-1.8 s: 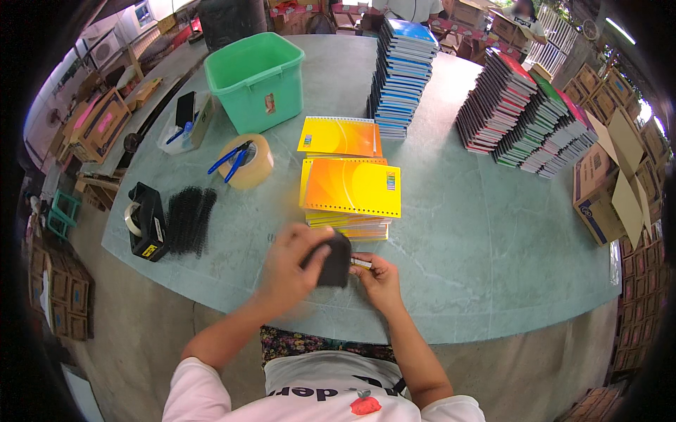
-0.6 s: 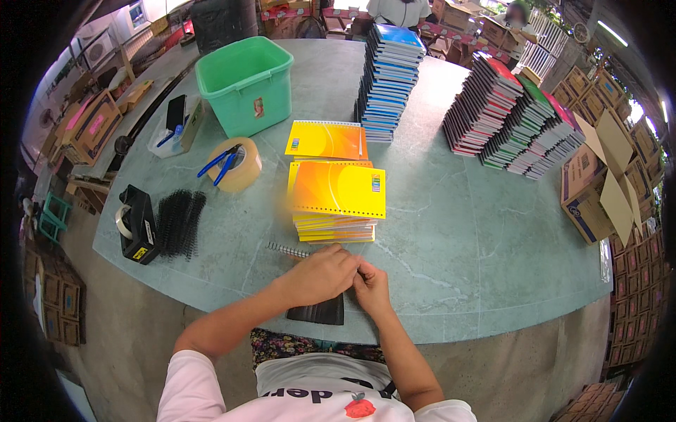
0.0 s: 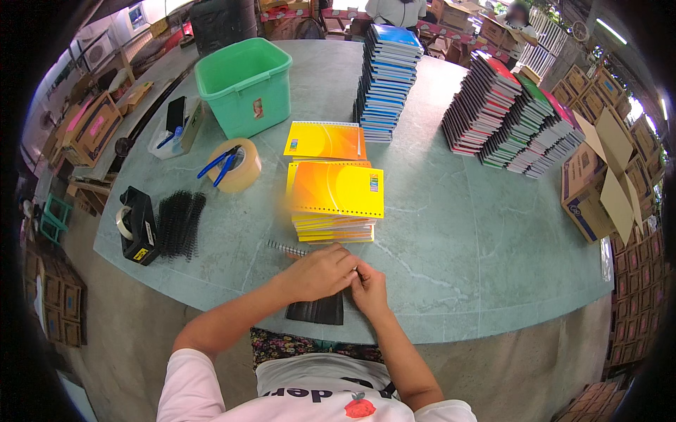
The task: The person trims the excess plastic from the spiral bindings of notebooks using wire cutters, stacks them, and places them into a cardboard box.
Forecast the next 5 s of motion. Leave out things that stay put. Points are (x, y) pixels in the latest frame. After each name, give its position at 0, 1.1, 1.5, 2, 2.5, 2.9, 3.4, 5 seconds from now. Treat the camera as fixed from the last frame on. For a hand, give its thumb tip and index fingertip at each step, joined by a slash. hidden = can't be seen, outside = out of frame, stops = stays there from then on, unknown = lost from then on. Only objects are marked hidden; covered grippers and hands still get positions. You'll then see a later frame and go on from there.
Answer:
black rubber pad: (317, 306) (317, 306) (317, 306) (317, 306) (250, 244) (222, 225) stops
yellow-orange notebook: (330, 264) (458, 249) stops
yellow-orange notebook: (337, 190) (337, 190) (337, 190) (337, 190) (337, 190) (342, 184) (338, 234) (330, 262)
black spiral coil: (299, 252) (445, 243) stops
black spiral coil: hidden hidden (195, 209) hidden hidden hidden hidden (277, 265)
left hand: (351, 278)/(351, 266) (261, 235)/(259, 229) (200, 211)/(189, 212) (225, 221)/(219, 209) (260, 237)/(252, 226) (274, 246)/(270, 244) (267, 255)/(268, 246) (286, 276)/(284, 263)
right hand: (349, 272)/(346, 261) (416, 282)/(415, 269) outside outside (321, 226)/(314, 199) (332, 213)/(325, 197) (333, 246)/(326, 231) (302, 266)/(304, 248)

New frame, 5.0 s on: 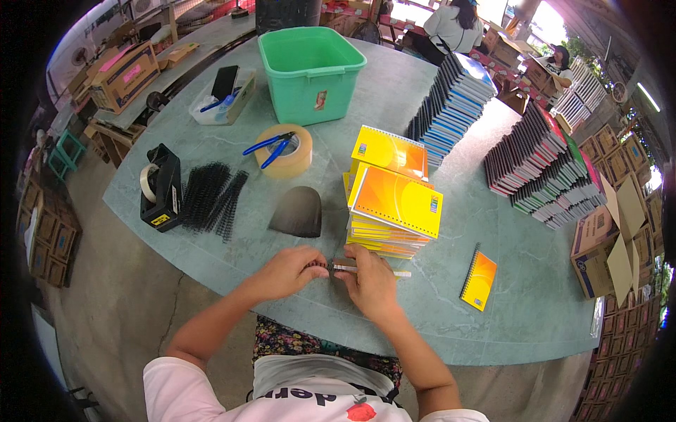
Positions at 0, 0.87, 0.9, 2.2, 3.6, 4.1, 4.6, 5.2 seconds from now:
black rubber pad: (298, 213) (272, 205) (284, 231) (327, 336) (368, 281) (355, 314) (365, 298) (278, 251)
yellow-orange notebook: (370, 271) (369, 272) (367, 272) (349, 291) (373, 275) (373, 268) (374, 280) (379, 270)
black spiral coil: (315, 265) (320, 255) (325, 257) (298, 277) (304, 243) (345, 249) (337, 259) (351, 251)
left hand: (322, 277)/(321, 264) (268, 213)/(265, 177) (288, 239)/(295, 210) (329, 327)/(338, 313) (353, 269)/(365, 252) (353, 296)/(363, 280) (353, 282)/(368, 269) (278, 232)/(269, 223)
right hand: (341, 271)/(348, 253) (376, 273)/(379, 262) (377, 273)/(379, 264) (380, 307)/(372, 294) (377, 282)/(374, 270) (382, 277)/(381, 268) (380, 284)/(376, 274) (388, 282)/(390, 270)

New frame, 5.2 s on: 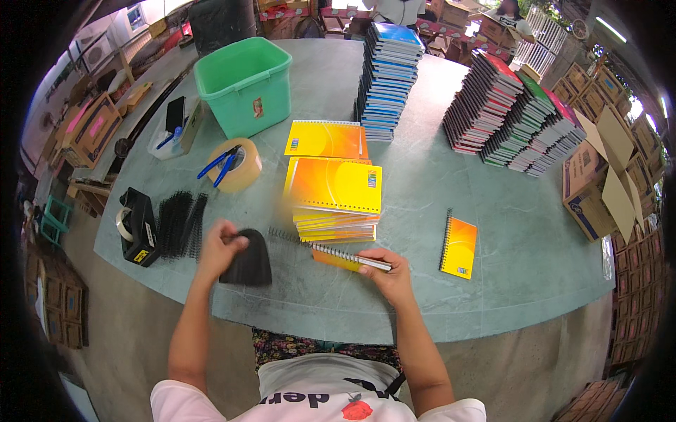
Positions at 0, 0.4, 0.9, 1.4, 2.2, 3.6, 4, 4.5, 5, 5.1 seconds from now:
yellow-orange notebook: (350, 258) (355, 267) (357, 269) (357, 269) (358, 268) (364, 274) stops
black spiral coil: (314, 246) (304, 249) (307, 249) (305, 255) (320, 254) (342, 255) (343, 257) (339, 265) stops
left hand: (244, 242)/(234, 235) (350, 271)/(352, 263) (355, 271)/(353, 265) (345, 274)/(350, 262) (354, 273)/(353, 260) (362, 275)/(359, 263) (363, 278)/(365, 263) (367, 277)/(361, 270) (366, 279)/(361, 264) (363, 279)/(359, 264)
right hand: (358, 269)/(358, 257) (359, 274)/(357, 262) (361, 276)/(362, 264) (365, 275)/(364, 262) (364, 274)/(368, 264) (375, 278)/(376, 268) (378, 280)/(379, 268) (377, 277)/(377, 265) stops

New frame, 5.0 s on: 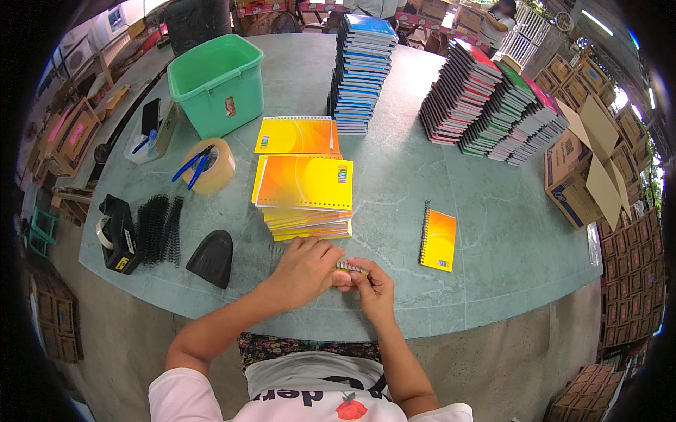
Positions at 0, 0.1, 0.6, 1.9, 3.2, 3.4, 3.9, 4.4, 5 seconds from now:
black rubber pad: (212, 258) (212, 258) (212, 258) (212, 258) (212, 258) (212, 258) (212, 258) (209, 240) (214, 242)
yellow-orange notebook: (340, 270) (338, 271) (340, 269) (435, 232) (440, 235) (439, 236) (429, 237) stops
black spiral coil: (315, 260) (312, 262) (317, 260) (454, 239) (426, 234) (425, 234) (416, 234) (449, 248) (449, 248)
roll of clear packing tape: (208, 166) (208, 166) (208, 166) (208, 166) (206, 166) (219, 177) (223, 187) (193, 173) (308, 273)
blue-handled wire cutters: (195, 165) (195, 165) (195, 165) (195, 165) (179, 164) (188, 186) (160, 183) (145, 189) (145, 189)
left hand: (339, 276)/(333, 261) (336, 276)/(331, 261) (348, 277)/(351, 263) (331, 311)/(340, 284) (225, 181)/(213, 166) (231, 194)/(223, 182) (195, 180)/(194, 172) (209, 212)/(196, 188) (303, 305)/(305, 281)
right hand: (350, 273)/(346, 260) (353, 271)/(348, 259) (357, 275)/(354, 268) (439, 237)/(446, 223) (459, 248)/(460, 247) (458, 248)/(459, 246) (439, 259)/(442, 253) (232, 267)/(226, 243) (303, 213)/(300, 193)

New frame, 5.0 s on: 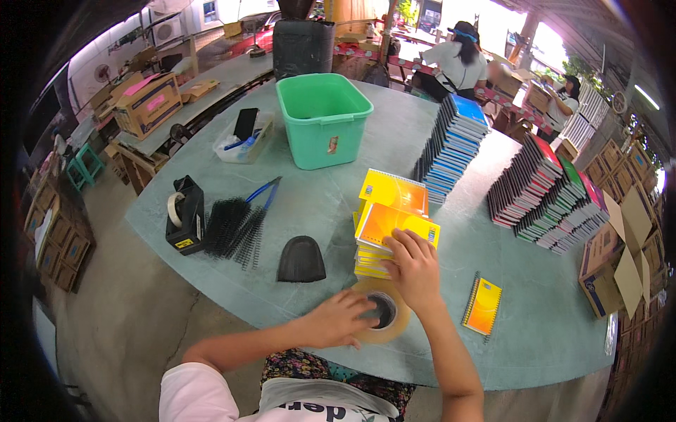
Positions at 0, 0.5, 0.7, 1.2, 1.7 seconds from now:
black rubber pad: (301, 261) (307, 244) stops
yellow-orange notebook: (398, 230) (388, 261) (377, 303) (374, 287) (380, 287)
black spiral coil: hidden hidden hidden (236, 234) (295, 303)
left hand: (359, 337)/(368, 316) (299, 266)/(299, 256) (264, 234)/(257, 229) (252, 230)/(244, 223) (328, 302)/(335, 267)
right hand: (389, 260)/(393, 243) (418, 276)/(413, 259) (395, 302)/(391, 293) (372, 288)/(372, 278) (360, 285)/(364, 278)

